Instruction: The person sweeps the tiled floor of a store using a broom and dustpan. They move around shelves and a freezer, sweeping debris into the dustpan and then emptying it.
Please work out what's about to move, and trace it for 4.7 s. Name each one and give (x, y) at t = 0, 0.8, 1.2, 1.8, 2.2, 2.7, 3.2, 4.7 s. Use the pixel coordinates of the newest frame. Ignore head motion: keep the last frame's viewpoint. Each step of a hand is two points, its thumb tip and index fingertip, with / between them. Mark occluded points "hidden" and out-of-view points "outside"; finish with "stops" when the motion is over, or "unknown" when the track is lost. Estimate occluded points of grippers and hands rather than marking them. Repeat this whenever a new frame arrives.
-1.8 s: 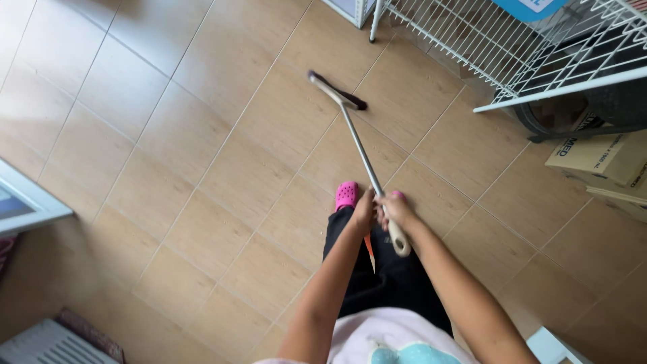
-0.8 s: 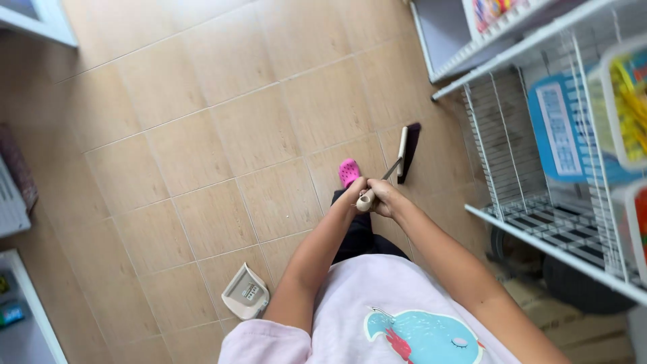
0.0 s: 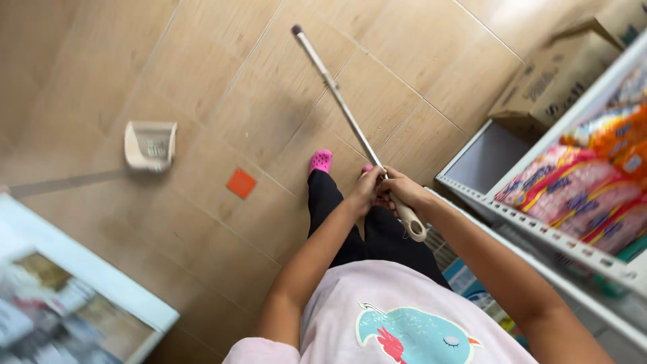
broom with metal pole and dark bristles: (352, 123) (344, 175) (338, 114) (225, 176) (251, 74) (159, 147) (167, 42) outside
left hand: (382, 168)/(386, 176) (388, 156)/(393, 164) (362, 135)/(373, 142) (262, 154)/(264, 154) (283, 77)/(290, 78) (194, 131)/(199, 132) (185, 33)/(190, 29) outside/(122, 7)
right hand: (378, 186)/(372, 175) (379, 171)/(378, 165) (356, 151)/(348, 136) (251, 160)/(249, 160) (272, 79)/(271, 83) (186, 137)/(188, 140) (206, 15)/(206, 17) outside

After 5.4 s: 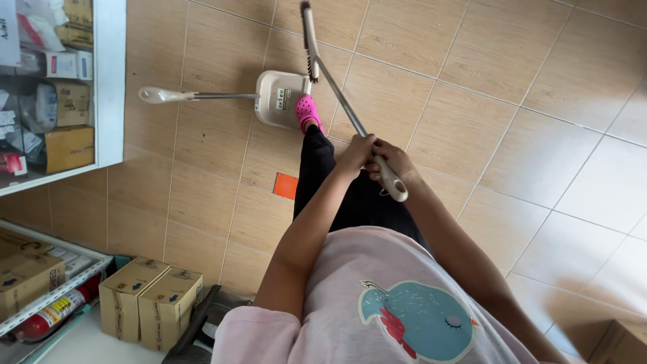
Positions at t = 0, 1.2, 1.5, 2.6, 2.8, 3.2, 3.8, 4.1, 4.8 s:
broom with metal pole and dark bristles: (346, 106) (462, 132) (382, 20) outside outside outside outside outside outside
left hand: (374, 137)/(377, 147) (454, 170)/(449, 182) (392, 66)/(386, 82) outside outside outside outside outside outside
right hand: (376, 145)/(367, 142) (452, 175)/(439, 173) (380, 71)/(370, 71) outside outside outside outside outside outside

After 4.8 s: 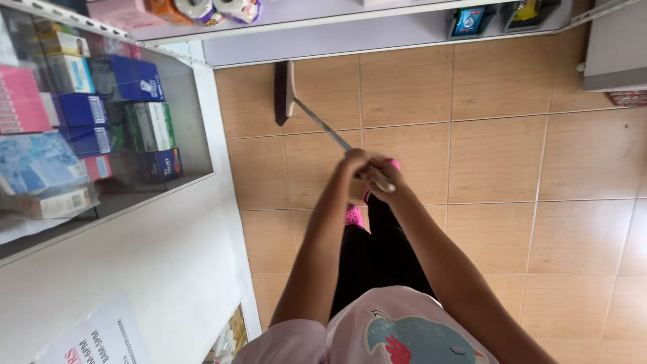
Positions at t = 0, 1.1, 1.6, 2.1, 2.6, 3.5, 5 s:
broom with metal pole and dark bristles: (323, 125) (454, 135) (534, 155) (538, 154) (580, 216) (527, 246) (619, 201)
left hand: (366, 153)/(372, 160) (459, 187)/(441, 188) (520, 202)/(508, 213) (515, 201)/(508, 205) (531, 252)/(516, 239) (494, 294)/(490, 299) (552, 254)/(544, 249)
right hand: (371, 158)/(367, 163) (468, 198)/(462, 203) (546, 225)/(532, 211) (552, 214)/(548, 219) (569, 275)/(563, 273) (536, 320)/(530, 320) (619, 277)/(618, 276)

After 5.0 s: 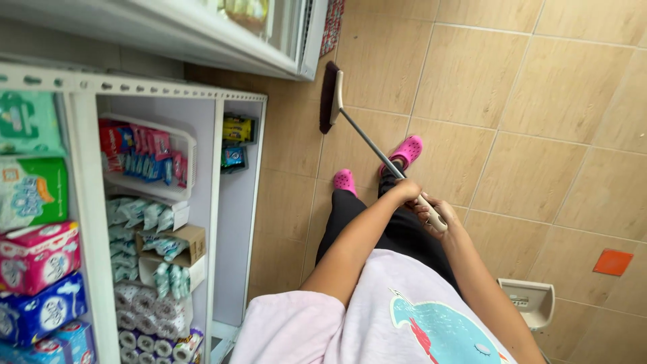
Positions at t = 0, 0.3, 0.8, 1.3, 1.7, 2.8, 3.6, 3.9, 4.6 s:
broom with metal pole and dark bristles: (371, 146) (467, 96) (437, 29) outside outside outside outside outside outside
left hand: (419, 186)/(410, 194) (489, 145)/(481, 156) (454, 89)/(451, 104) (480, 56)/(476, 64) outside outside outside outside outside
right hand: (422, 191)/(416, 199) (495, 148)/(484, 155) (465, 87)/(454, 82) (496, 33)/(489, 36) outside outside outside outside outside

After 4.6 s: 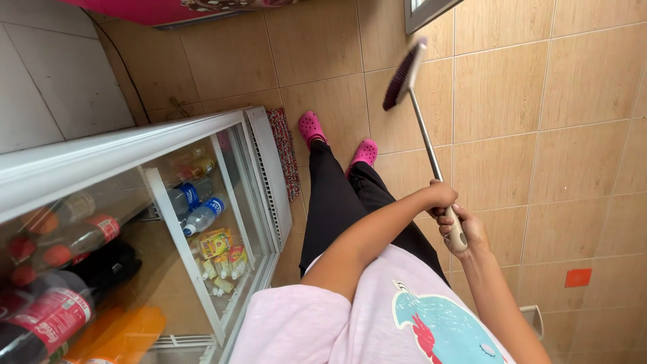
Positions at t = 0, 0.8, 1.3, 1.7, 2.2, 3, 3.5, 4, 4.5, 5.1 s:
broom with metal pole and dark bristles: (425, 136) (389, 74) (403, 143) (470, 186) (394, 142) (117, 34) outside (40, 156) (172, 268) (186, 237)
left hand: (455, 192)/(440, 194) (398, 126)/(394, 131) (382, 216)/(380, 212) (445, 224)/(434, 227) (399, 159)/(402, 171) (194, 28)/(210, 34) outside (79, 109)/(61, 114) (219, 219)/(195, 220) (201, 204)/(190, 203)
right hand: (453, 202)/(443, 205) (415, 126)/(410, 127) (418, 214)/(410, 214) (458, 235)/(450, 231) (414, 192)/(403, 175) (86, 33)/(127, 44) outside (21, 230)/(8, 208) (157, 361)/(176, 331) (170, 292)/(184, 272)

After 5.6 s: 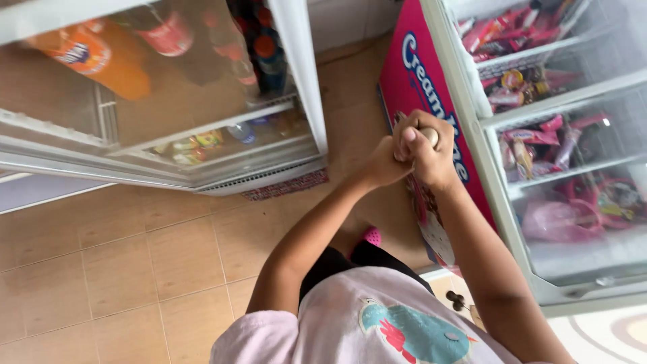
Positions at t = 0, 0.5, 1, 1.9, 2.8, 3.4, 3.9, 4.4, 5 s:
broom with metal pole and dark bristles: (427, 138) (429, 87) (374, 39) outside outside outside outside outside outside
left hand: (421, 158)/(419, 155) (436, 95)/(434, 89) (409, 59)/(413, 56) outside outside outside outside outside outside
right hand: (407, 133)/(408, 144) (449, 77)/(435, 90) (416, 34)/(408, 41) outside outside outside outside outside outside

